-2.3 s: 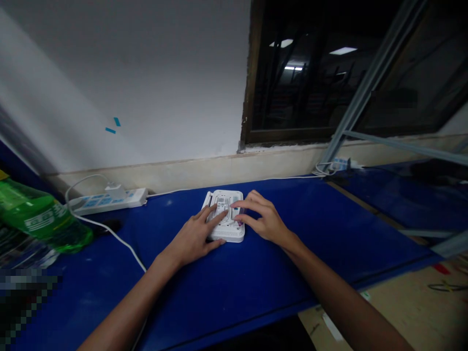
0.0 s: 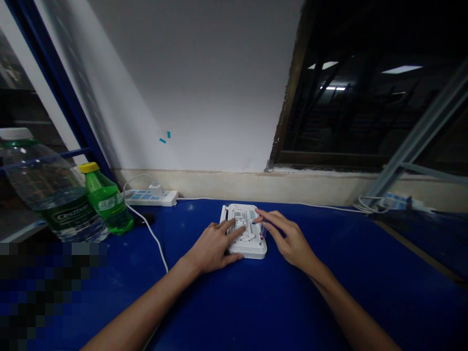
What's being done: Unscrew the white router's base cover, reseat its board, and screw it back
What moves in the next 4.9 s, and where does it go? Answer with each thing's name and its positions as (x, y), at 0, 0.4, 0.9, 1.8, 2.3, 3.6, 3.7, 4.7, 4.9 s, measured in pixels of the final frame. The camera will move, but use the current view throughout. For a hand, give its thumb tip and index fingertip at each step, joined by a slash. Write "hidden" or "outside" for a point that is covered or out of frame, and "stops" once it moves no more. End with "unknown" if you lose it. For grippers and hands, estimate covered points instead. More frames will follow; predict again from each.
right hand: (266, 224)/(256, 211) (269, 223)/(258, 210) (264, 227)/(255, 217) (265, 228)/(257, 210) (264, 233)/(258, 205) (261, 236)/(265, 236) (260, 235)/(267, 239) (267, 239)/(264, 245) (266, 241)/(265, 245)

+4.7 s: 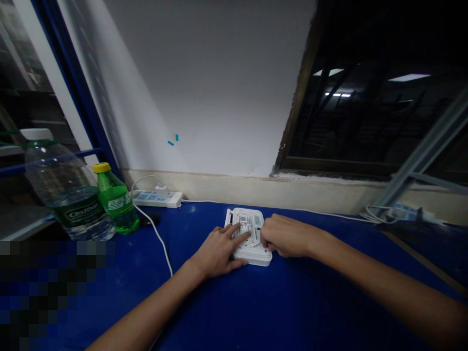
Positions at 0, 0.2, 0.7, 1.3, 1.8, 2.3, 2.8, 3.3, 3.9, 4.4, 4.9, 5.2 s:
white router: (249, 235) (249, 235) (247, 235) (247, 242) (247, 246) (268, 239) (257, 241) (255, 243) (259, 238) stops
small screwdriver with translucent handle: hidden hidden hidden (296, 225) (311, 231) (313, 236) (299, 232) (297, 237) (304, 247) stops
left hand: (247, 263)/(252, 232) (247, 264)/(252, 232) (248, 264)/(252, 232) (220, 230)/(236, 228) (283, 248)/(264, 216) (302, 256)/(295, 202) (236, 266)/(238, 205) (242, 271)/(247, 223) (242, 232)/(245, 214) (220, 223)/(220, 224) (223, 230)/(221, 233) (225, 231)/(222, 234)
right hand: (273, 246)/(270, 251) (272, 248)/(271, 252) (273, 253)/(267, 248) (284, 227)/(281, 229) (299, 232)/(295, 227) (295, 235)/(293, 235) (289, 233)/(286, 230) (289, 242)/(285, 239) (292, 229)/(295, 230) (279, 227)/(292, 241) (282, 228)/(292, 241) (284, 228)/(281, 230)

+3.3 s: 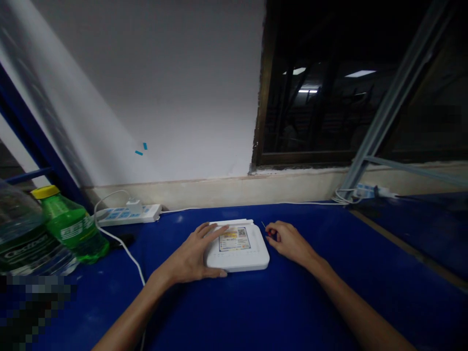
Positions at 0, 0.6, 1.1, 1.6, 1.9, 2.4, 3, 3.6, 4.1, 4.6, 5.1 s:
white router: (237, 246) (240, 240) (238, 240) (238, 240) (238, 240) (238, 240) (238, 240) (238, 240) (238, 240) (243, 239) (256, 226)
small screwdriver with translucent handle: (271, 234) (274, 244) (274, 244) (274, 244) (274, 244) (274, 244) (274, 244) (274, 244) (274, 244) (279, 230) (278, 229)
left hand: (224, 278)/(226, 227) (221, 237)/(223, 218) (201, 230)/(201, 232) (205, 237)/(204, 240) (206, 238)/(204, 242) (207, 241)/(206, 240) (208, 243)/(207, 238) (207, 242)/(208, 237) (210, 225)/(211, 223) (273, 268)/(266, 220) (260, 236)/(242, 184)
right hand: (271, 237)/(267, 235) (271, 225)/(275, 225) (259, 225)/(272, 236) (262, 225)/(272, 236) (264, 225)/(261, 227) (264, 227)/(260, 227) (263, 226)/(259, 227) (264, 226)/(261, 225) (269, 215)/(277, 222) (271, 230)/(274, 229) (274, 230)/(275, 229)

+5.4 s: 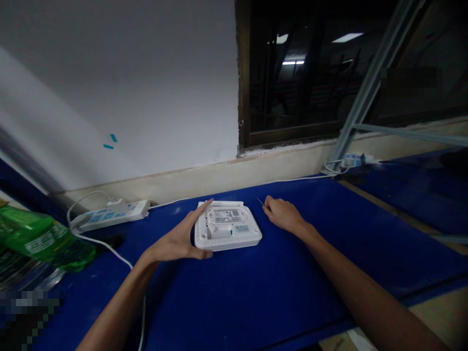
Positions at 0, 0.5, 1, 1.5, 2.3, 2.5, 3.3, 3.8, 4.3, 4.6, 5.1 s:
white router: (227, 225) (228, 230) (228, 231) (228, 231) (228, 231) (229, 231) (229, 231) (232, 234) stops
small screwdriver with translucent handle: (266, 208) (248, 202) (234, 229) (238, 226) (236, 202) (246, 195) (239, 201) (238, 203) (236, 206) (232, 209) (233, 208)
left hand: (211, 255)/(211, 200) (221, 244)/(216, 209) (228, 239)/(232, 242) (226, 236)/(229, 236) (236, 247)/(228, 216) (236, 255)/(230, 218) (235, 254)/(230, 219) (238, 262)/(232, 221) stops
right hand: (264, 206)/(266, 208) (252, 198)/(253, 201) (238, 231)/(238, 231) (239, 229)/(240, 228) (245, 202)/(250, 185) (255, 195)/(269, 169) (248, 203)/(252, 181) (248, 203)/(251, 181) (246, 208)/(245, 185) (249, 202)/(243, 189) (249, 200)/(242, 188)

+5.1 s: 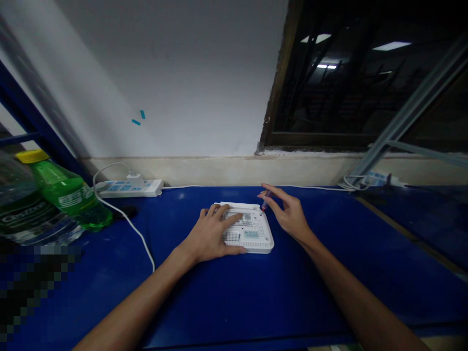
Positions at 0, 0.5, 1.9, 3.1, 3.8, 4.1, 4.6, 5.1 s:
right hand: (266, 198)/(261, 184) (262, 198)/(256, 187) (259, 205)/(261, 181) stops

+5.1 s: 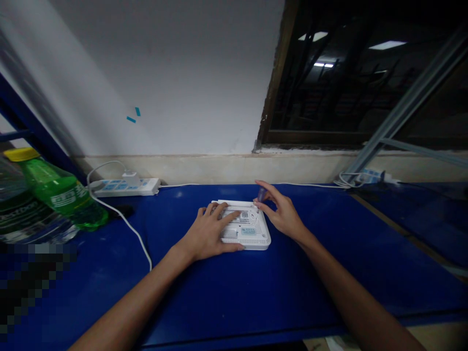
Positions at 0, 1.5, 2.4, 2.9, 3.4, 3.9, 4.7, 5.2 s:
right hand: (258, 203)/(256, 182) (257, 205)/(258, 184) (261, 203)/(264, 188) (259, 203)/(259, 182) stops

